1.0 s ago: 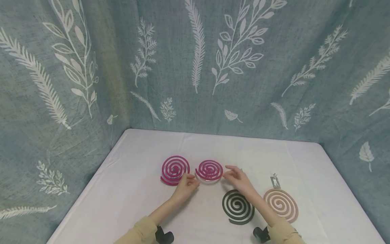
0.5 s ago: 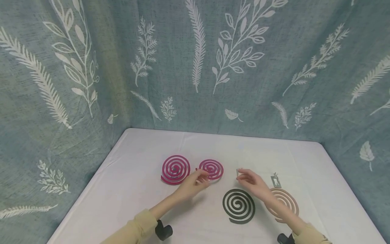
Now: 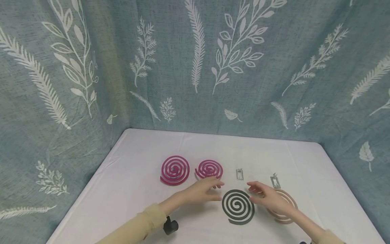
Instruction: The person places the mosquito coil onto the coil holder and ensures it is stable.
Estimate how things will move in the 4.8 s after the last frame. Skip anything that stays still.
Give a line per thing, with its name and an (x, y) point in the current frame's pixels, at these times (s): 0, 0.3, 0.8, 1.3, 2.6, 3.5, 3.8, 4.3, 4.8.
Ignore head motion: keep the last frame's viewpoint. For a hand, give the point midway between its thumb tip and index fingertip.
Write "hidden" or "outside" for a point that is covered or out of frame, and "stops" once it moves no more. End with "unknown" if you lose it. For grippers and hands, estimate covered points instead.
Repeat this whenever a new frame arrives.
dark green mosquito coil: (238, 206) (238, 206) (238, 206) (238, 206) (239, 197) (241, 181) (244, 173) (245, 166) (247, 158)
left hand: (215, 189) (218, 197) (219, 200) (219, 199) (219, 188) (219, 173) (219, 168) (221, 163) (223, 156)
right hand: (238, 189) (239, 196) (239, 199) (239, 201) (242, 195) (246, 181) (248, 175) (250, 169) (253, 163)

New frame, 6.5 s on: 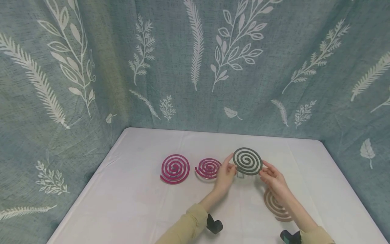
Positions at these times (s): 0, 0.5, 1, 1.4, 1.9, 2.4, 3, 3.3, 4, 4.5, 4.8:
dark green mosquito coil: (247, 161) (246, 164) (245, 166) (244, 166) (242, 167) stops
left hand: (226, 158) (224, 163) (223, 165) (222, 166) (222, 167) stops
right hand: (252, 164) (250, 167) (249, 168) (248, 168) (247, 169) stops

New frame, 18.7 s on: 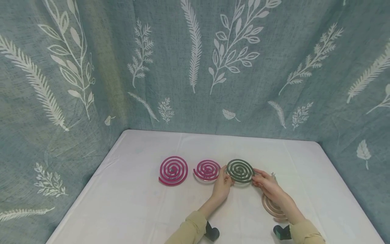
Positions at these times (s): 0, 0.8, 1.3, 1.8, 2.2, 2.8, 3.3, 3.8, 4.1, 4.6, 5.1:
left hand: (220, 170) (220, 170) (220, 172) (220, 174) (220, 175) (223, 176) (236, 185) (249, 195) (251, 207) (251, 207) (251, 201)
right hand: (244, 172) (244, 172) (244, 172) (244, 172) (244, 172) (246, 173) (252, 178) (269, 186) (277, 187) (277, 193) (275, 195)

